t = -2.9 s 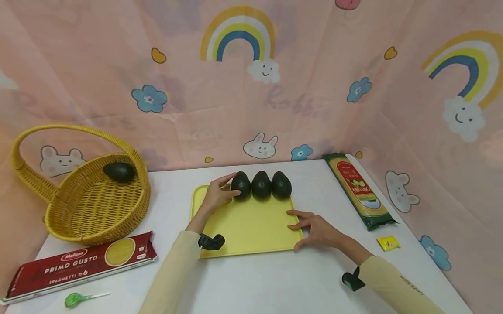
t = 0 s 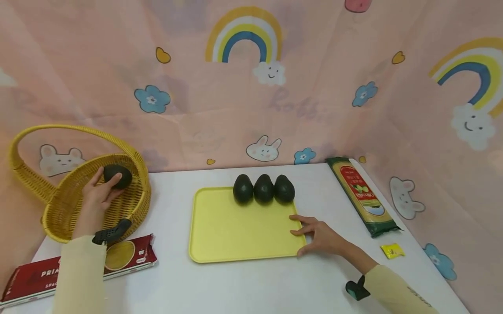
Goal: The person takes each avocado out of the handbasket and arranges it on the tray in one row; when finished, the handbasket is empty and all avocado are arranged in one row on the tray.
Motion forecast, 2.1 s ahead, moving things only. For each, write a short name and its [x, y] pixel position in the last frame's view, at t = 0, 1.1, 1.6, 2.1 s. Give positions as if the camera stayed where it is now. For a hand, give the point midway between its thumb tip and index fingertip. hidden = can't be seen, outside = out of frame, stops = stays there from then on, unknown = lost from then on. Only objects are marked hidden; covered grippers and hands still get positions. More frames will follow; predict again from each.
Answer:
dark green avocado: [118, 176] [148, 204] [196, 198] [208, 194]
left hand: [123, 170] [153, 197] [203, 192] [215, 187]

